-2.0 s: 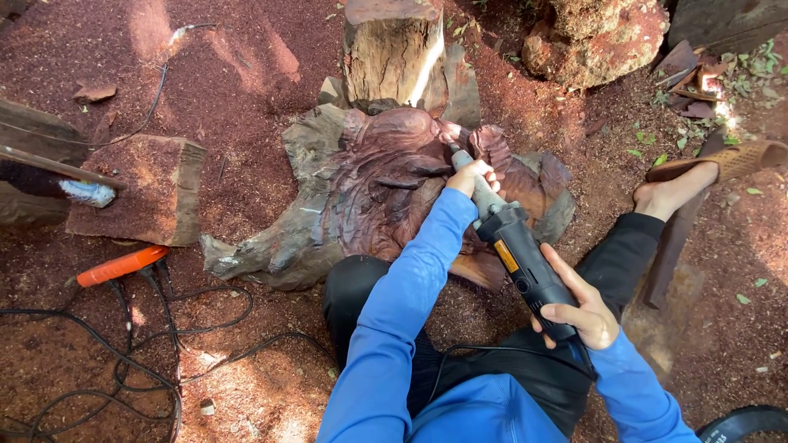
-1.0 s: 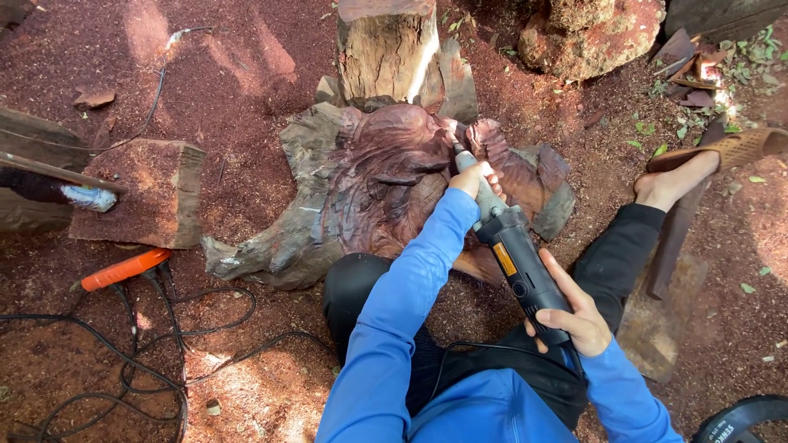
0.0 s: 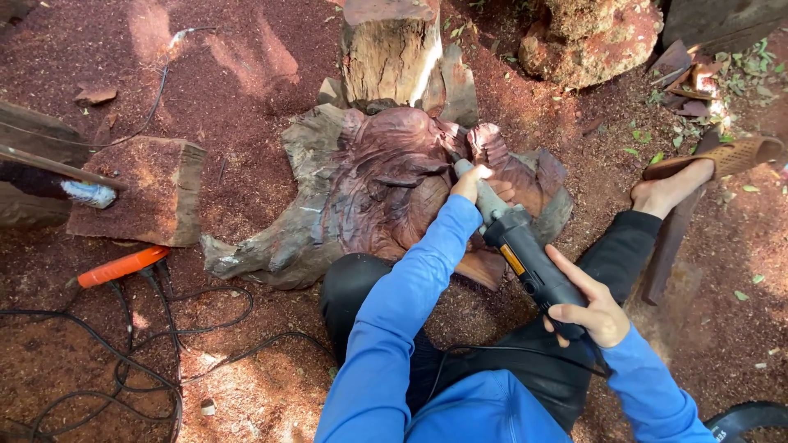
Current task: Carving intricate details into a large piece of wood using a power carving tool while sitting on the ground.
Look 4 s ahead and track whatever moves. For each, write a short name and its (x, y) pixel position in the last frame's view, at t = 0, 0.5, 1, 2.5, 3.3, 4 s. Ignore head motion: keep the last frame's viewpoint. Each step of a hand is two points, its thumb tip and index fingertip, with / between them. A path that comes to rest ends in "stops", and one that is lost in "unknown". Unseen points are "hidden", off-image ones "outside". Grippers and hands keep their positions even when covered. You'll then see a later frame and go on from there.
black and grey electric die grinder: (515, 237) (509, 235) (507, 233) (512, 233) (507, 236) (507, 253)
left hand: (491, 171)/(499, 178) (484, 168)/(497, 180) (484, 168)/(487, 173) (487, 174)/(495, 180) (478, 171)/(487, 178) (493, 188)/(497, 191)
right hand: (552, 315)/(549, 247) (542, 309)/(542, 245) (538, 309)/(541, 246) (549, 310)/(548, 247) (544, 314)/(542, 250) (535, 338)/(541, 270)

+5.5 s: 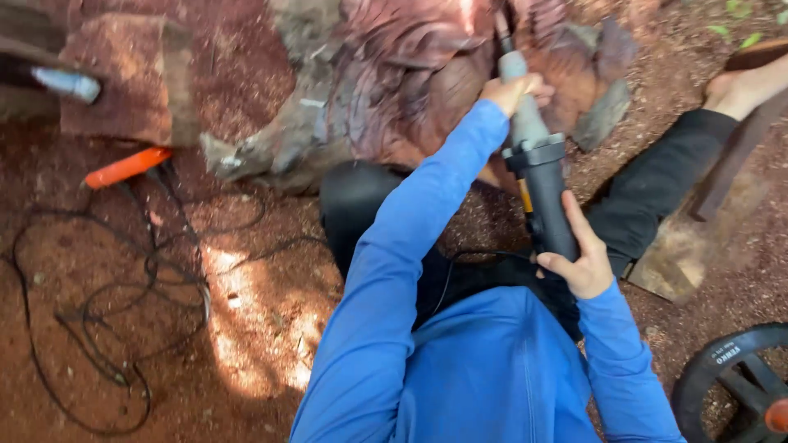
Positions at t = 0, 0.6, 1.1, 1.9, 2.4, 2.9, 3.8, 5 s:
black and grey electric die grinder: (537, 164) (519, 157) (519, 151) (514, 172) (516, 168) (516, 166) (510, 162) (510, 167)
left hand: (540, 84)/(539, 86) (508, 70)/(517, 81) (509, 62)/(513, 77) (538, 81)/(524, 88) (543, 79)/(528, 87) (536, 75)/(529, 83) (540, 78)/(524, 81) (529, 82)/(521, 91)
right hand: (542, 261)/(566, 194) (523, 235)/(548, 177) (521, 231)/(548, 172) (492, 250)/(528, 195) (492, 247)/(525, 193) (496, 245)/(525, 193) (488, 236)/(520, 186) (485, 245)/(516, 196)

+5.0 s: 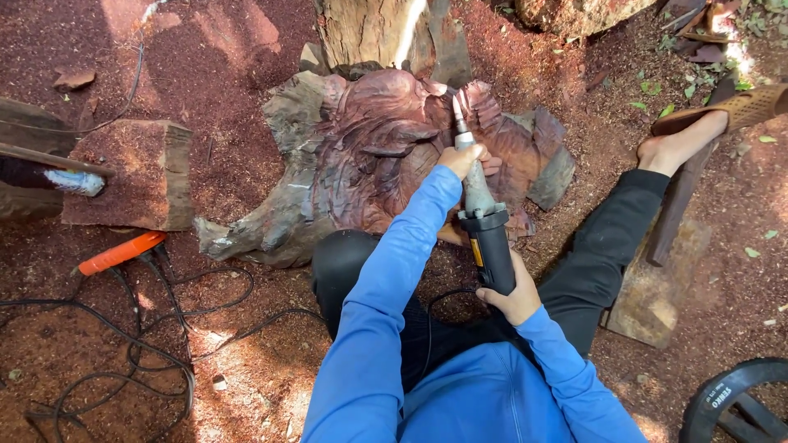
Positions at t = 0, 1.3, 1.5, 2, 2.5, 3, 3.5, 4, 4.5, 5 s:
black and grey electric die grinder: (484, 221) (506, 223) (505, 223) (503, 224) (496, 227) (506, 228) (506, 222) (524, 234) (526, 225) (526, 225)
left hand: (493, 150)/(488, 156) (512, 147)/(493, 155) (514, 147)/(491, 152) (515, 146)/(490, 153) (507, 152)/(494, 154) (512, 155)/(498, 162) (509, 151)/(487, 161) (518, 166)/(512, 160) (507, 157)/(504, 156) (506, 158)/(499, 161)
right hand: (467, 294)/(493, 247) (508, 294)/(520, 248) (507, 293)/(519, 249) (503, 296)/(516, 251) (490, 302)/(509, 258) (505, 305)/(521, 257) (509, 296)/(524, 247) (528, 304)/(548, 251) (535, 291)/(551, 239) (540, 295)/(554, 243)

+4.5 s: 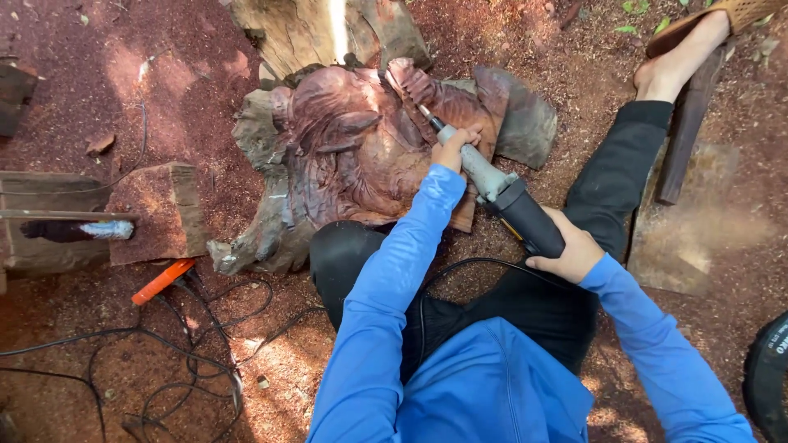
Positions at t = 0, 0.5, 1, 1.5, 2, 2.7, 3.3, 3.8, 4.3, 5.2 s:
black and grey electric die grinder: (505, 194) (508, 194) (523, 191) (526, 175) (530, 174) (428, 231) (405, 211) stops
left hand: (472, 131)/(473, 129) (474, 131)/(471, 135) (484, 122)/(476, 125) (469, 120)/(473, 121) (474, 118)/(476, 121) (409, 157)/(411, 161) (432, 148)/(431, 147) (435, 133)/(442, 131) (441, 138)/(443, 140) (439, 137)/(446, 135)
right hand: (522, 261)/(534, 204) (530, 264)/(539, 206) (549, 260)/(555, 197) (578, 242)/(570, 179) (578, 244)/(570, 185) (472, 307)/(448, 291) (386, 281)/(389, 262) (377, 271)/(390, 255) (371, 272)/(384, 255) (381, 279)/(396, 259)

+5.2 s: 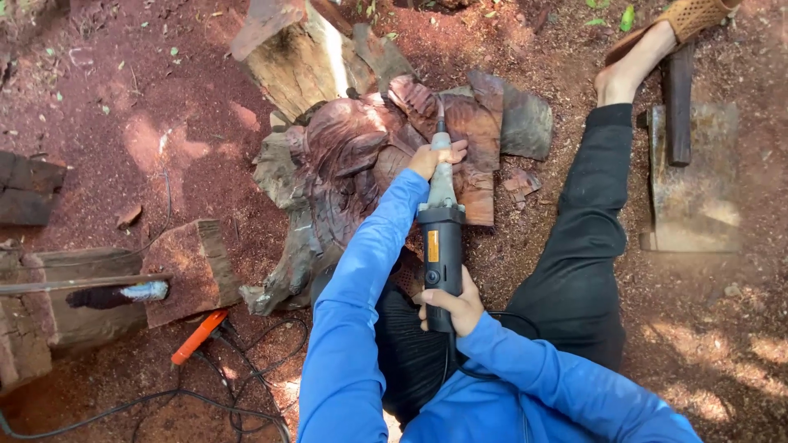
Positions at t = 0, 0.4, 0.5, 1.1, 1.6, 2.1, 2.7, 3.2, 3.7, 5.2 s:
left hand: (454, 152)/(460, 150) (449, 146)/(453, 142) (447, 147)/(452, 143) (444, 151)/(449, 148) (455, 154)/(457, 152) (458, 155)/(460, 149) (454, 153)/(459, 150) (453, 159)/(463, 155) (462, 152)/(459, 159) (463, 160)/(458, 170)
right hand: (425, 292)/(435, 271) (435, 288)/(445, 265) (435, 289)/(444, 263) (430, 293)/(440, 262) (428, 293)/(439, 270) (415, 291)/(427, 275) (409, 288)/(419, 273) (409, 292)/(416, 270) (432, 314)/(437, 282) (435, 312)/(444, 285)

